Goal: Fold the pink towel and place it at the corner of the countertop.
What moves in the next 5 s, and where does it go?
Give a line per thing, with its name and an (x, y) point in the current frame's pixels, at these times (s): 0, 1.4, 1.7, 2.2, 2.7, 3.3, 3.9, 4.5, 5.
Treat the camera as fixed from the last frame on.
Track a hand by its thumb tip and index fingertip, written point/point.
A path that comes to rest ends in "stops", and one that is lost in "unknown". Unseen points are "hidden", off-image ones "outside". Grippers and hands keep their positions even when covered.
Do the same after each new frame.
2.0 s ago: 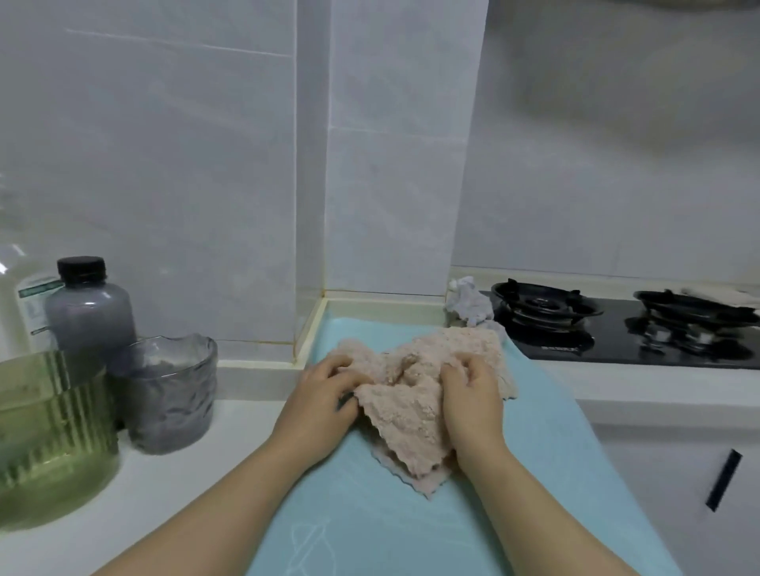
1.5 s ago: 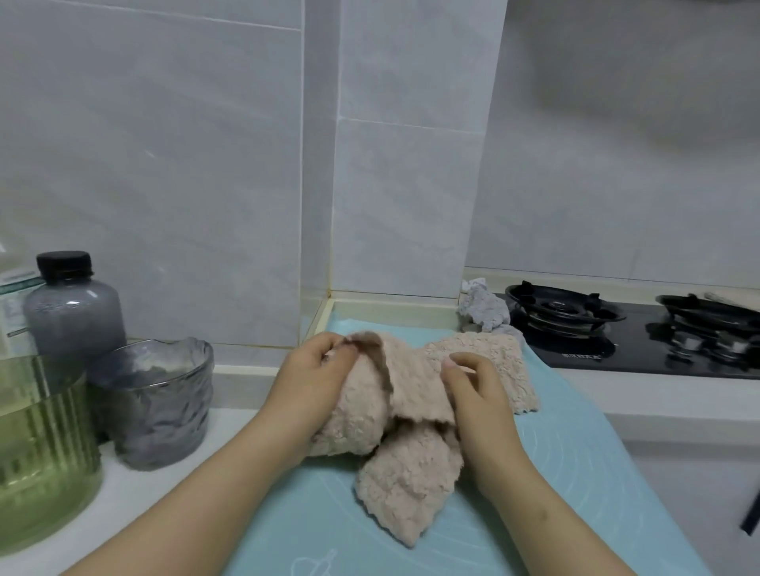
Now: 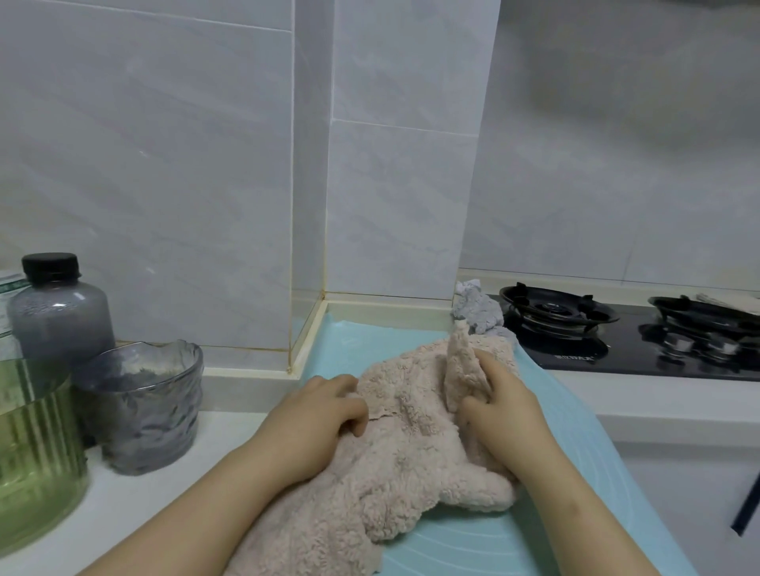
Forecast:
pink towel: (386, 463) (411, 456) (415, 486) (441, 539) (436, 515) (422, 495) (424, 511) (436, 568) (444, 564)
left hand: (344, 406)/(367, 416) (378, 454)/(387, 433) (378, 512)/(378, 467) outside (384, 458)/(380, 432) (385, 412)/(378, 387) (373, 433)/(377, 428) outside outside
right hand: (467, 401)/(450, 351) (500, 438)/(509, 381) (478, 463)/(520, 395) (566, 562)/(551, 510) (526, 428)/(520, 402) (505, 419)/(506, 418) (484, 440)/(485, 424) outside outside

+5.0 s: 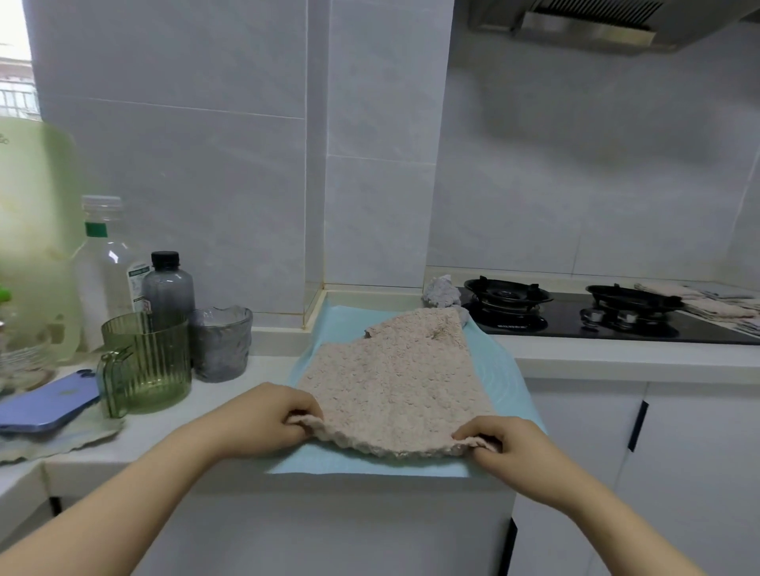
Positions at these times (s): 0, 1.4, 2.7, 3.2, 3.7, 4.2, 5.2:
pink towel: (392, 398) (396, 395) (399, 387) (399, 386) (403, 371) (401, 378) (409, 369)
left hand: (310, 424)/(323, 426) (326, 356)/(319, 358) (336, 348)/(337, 346) (340, 344)/(337, 343) (335, 322)/(333, 326) (341, 361)/(347, 352) (402, 391)/(405, 364)
right hand: (472, 444)/(451, 444) (469, 364)/(465, 362) (467, 368)/(469, 362) (463, 357)/(466, 358) (476, 329)/(481, 336) (472, 360)/(472, 338) (470, 359)/(471, 344)

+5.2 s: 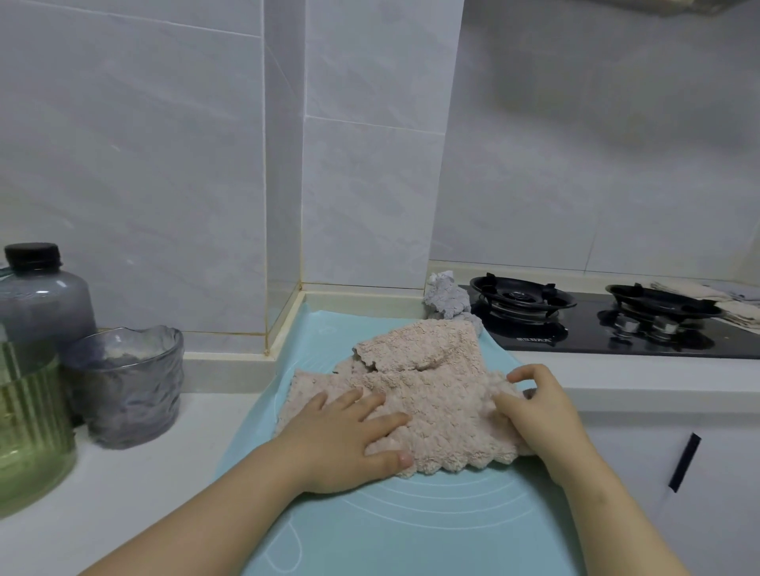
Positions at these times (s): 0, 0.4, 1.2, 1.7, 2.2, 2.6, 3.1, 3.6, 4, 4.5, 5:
pink towel: (416, 416) (382, 418) (343, 413) (340, 422) (346, 419) (344, 411) (356, 387) (357, 397) (541, 365) outside outside
left hand: (408, 456)/(410, 407) (333, 348)/(332, 343) (316, 395)/(306, 384) (329, 395)/(331, 366) (325, 399)/(328, 373) (328, 398)/(330, 378) (331, 373)/(301, 357) (331, 389)/(335, 370) (511, 361)/(503, 330) outside outside
right hand: (502, 401)/(502, 379) (464, 351)/(471, 317) (372, 381)/(378, 364) (351, 393)/(352, 365) (364, 402)/(407, 386) (355, 413)/(364, 388) (383, 387)/(405, 351) (385, 386)/(388, 341) (576, 371)/(572, 338) outside outside

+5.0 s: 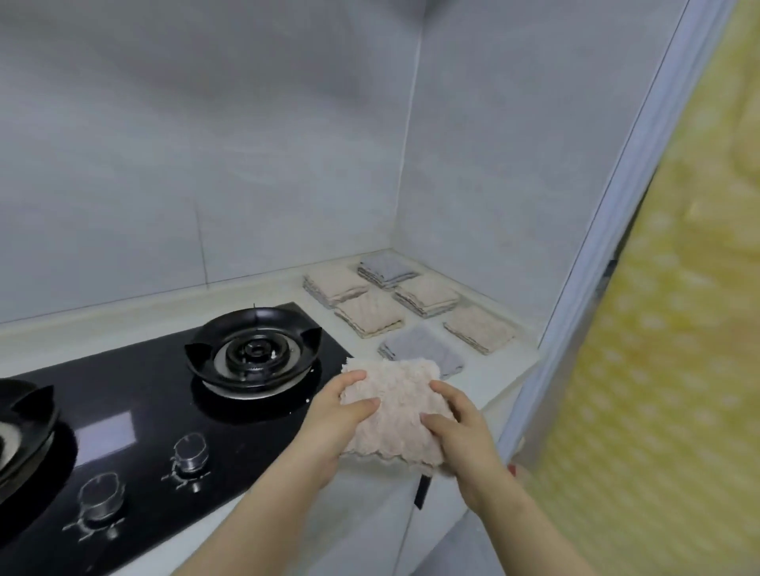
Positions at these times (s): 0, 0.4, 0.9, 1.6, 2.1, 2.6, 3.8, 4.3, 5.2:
pink towel: (393, 411) (407, 321) (382, 293) (370, 307) (380, 300) (372, 305) (372, 305) hidden hidden
left hand: (377, 394)/(368, 366) (391, 313)/(383, 302) (368, 297)/(361, 283) (361, 317)/(352, 306) (375, 292)/(353, 292) (367, 306)/(352, 296) (360, 310)/(343, 297) (151, 555)/(148, 534) unknown
right hand: (425, 415)/(426, 381) (427, 320)/(423, 303) (396, 292)/(387, 277) (385, 311)/(377, 299) (389, 295)/(380, 283) (374, 302)/(367, 291) (372, 297)/(361, 293) (200, 494)/(201, 508) unknown

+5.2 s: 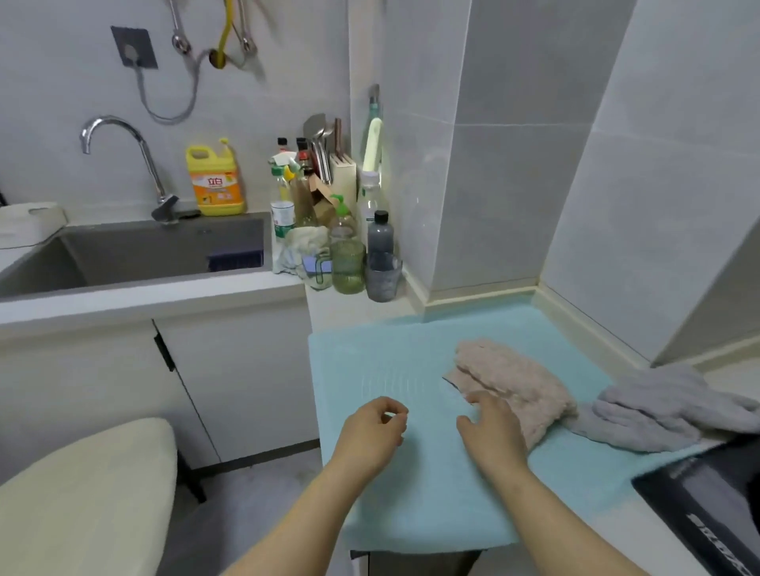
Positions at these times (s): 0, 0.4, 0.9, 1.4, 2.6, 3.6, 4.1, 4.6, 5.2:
pink towel: (513, 386) (524, 396) (479, 369) (472, 372) (431, 376) (457, 406) (440, 393) (447, 406) (456, 397)
left hand: (400, 409)/(412, 411) (408, 341)/(417, 340) (407, 342)/(424, 341) (401, 335)/(400, 338) (402, 322)/(386, 342) (452, 356)/(469, 348) (443, 327)/(448, 327) (442, 323)/(450, 328) (439, 313)/(445, 321)
right hand: (465, 414)/(468, 394) (468, 372)/(474, 366) (424, 370)/(418, 365) (418, 366)/(422, 366) (432, 379)/(441, 374) (464, 374)/(473, 384) (464, 346)/(465, 334) (472, 381)/(485, 374) (478, 401)/(481, 400)

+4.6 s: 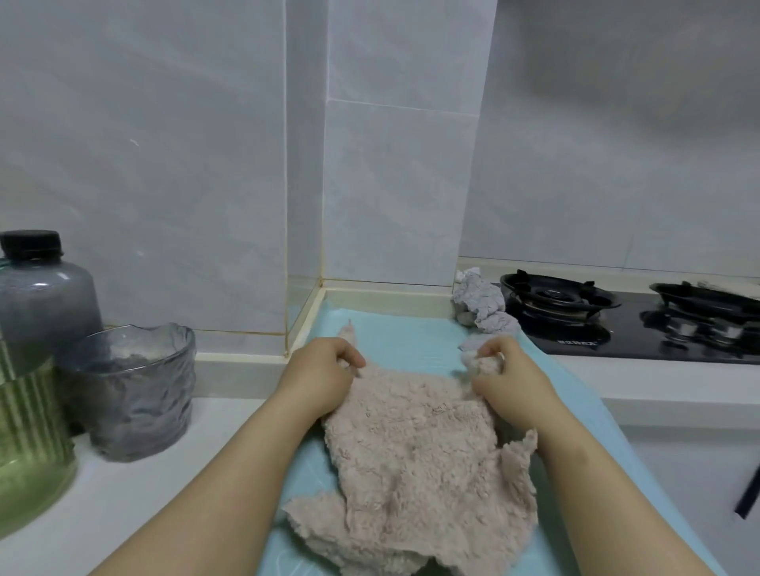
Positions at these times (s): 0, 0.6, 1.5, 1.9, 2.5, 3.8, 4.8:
pink towel: (418, 463) (416, 441) (423, 442) (437, 436) (431, 522) outside (437, 473)
left hand: (340, 364)/(364, 358) (348, 346)/(351, 355) (350, 461)/(355, 451) (256, 425)/(278, 415) outside/(306, 554) (287, 499)/(308, 508) (331, 402)/(329, 403)
right hand: (472, 374)/(472, 355) (499, 384)/(496, 383) (531, 464)/(509, 448) (646, 454)/(630, 472) outside outside (567, 427)/(562, 429)

